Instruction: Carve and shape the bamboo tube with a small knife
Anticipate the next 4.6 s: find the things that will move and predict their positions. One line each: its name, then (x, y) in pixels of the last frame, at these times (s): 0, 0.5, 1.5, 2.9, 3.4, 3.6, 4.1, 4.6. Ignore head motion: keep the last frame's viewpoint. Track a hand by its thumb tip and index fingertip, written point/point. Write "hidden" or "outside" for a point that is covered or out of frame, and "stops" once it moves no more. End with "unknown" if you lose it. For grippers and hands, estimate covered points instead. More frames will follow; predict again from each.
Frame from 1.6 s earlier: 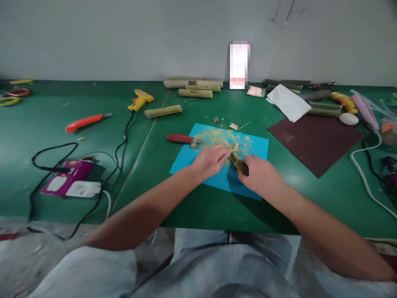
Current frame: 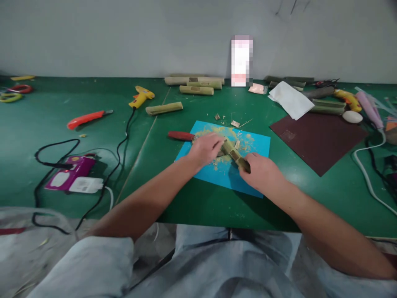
small dark knife blade: (217, 144) (218, 145) (222, 155) (217, 142) (221, 149) (219, 146) (222, 154) (225, 157)

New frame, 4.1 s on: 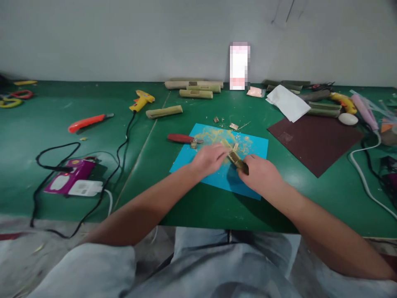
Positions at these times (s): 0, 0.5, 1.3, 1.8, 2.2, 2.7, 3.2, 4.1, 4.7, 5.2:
small dark knife blade: (222, 155) (224, 158) (217, 151) (218, 150) (222, 158) (223, 157) (224, 160) (213, 139) stops
left hand: (226, 149)/(229, 149) (226, 152)/(230, 151) (224, 149)/(227, 149) (224, 148)/(226, 149) (225, 152)/(229, 150) (225, 151)/(228, 150) (226, 152)/(230, 152) (217, 139)/(220, 140) stops

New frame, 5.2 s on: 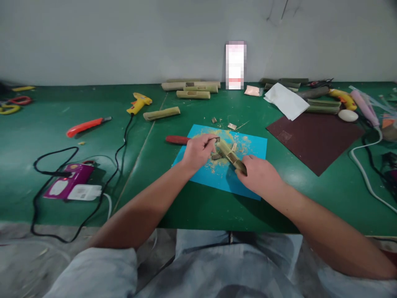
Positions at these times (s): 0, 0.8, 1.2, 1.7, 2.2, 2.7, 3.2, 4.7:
small dark knife blade: (212, 141) (213, 146) (214, 148) (214, 148) (215, 154) (218, 155) (216, 151) (218, 149)
left hand: (214, 140)/(218, 138) (218, 144)/(223, 142) (221, 149)/(222, 146) (221, 147)/(223, 146) (222, 149)/(224, 151) (224, 152)/(226, 153) (220, 148)/(223, 145) (221, 154)/(227, 150)

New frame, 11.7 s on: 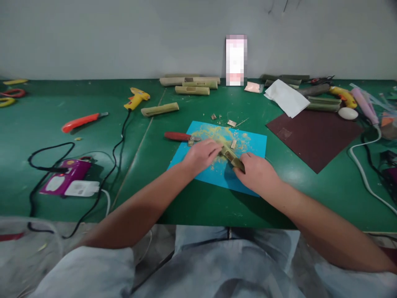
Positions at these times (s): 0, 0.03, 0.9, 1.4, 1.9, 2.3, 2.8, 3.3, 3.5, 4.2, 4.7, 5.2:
small dark knife blade: (214, 151) (211, 147) (216, 155) (217, 155) (214, 143) (216, 143) (217, 143) (220, 149) hidden hidden hidden hidden
left hand: (220, 148)/(223, 147) (219, 147)/(222, 146) (220, 149)/(224, 147) (221, 149)/(225, 147) (219, 142)/(222, 139) (225, 147)/(228, 146) (227, 149)/(230, 149) (228, 152)/(231, 150) stops

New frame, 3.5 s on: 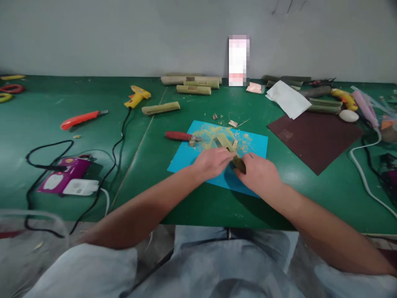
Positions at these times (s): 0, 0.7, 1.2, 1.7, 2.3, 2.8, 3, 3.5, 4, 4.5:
small dark knife blade: hidden hidden hidden hidden hidden hidden (223, 151) (221, 147) (223, 148) (221, 143)

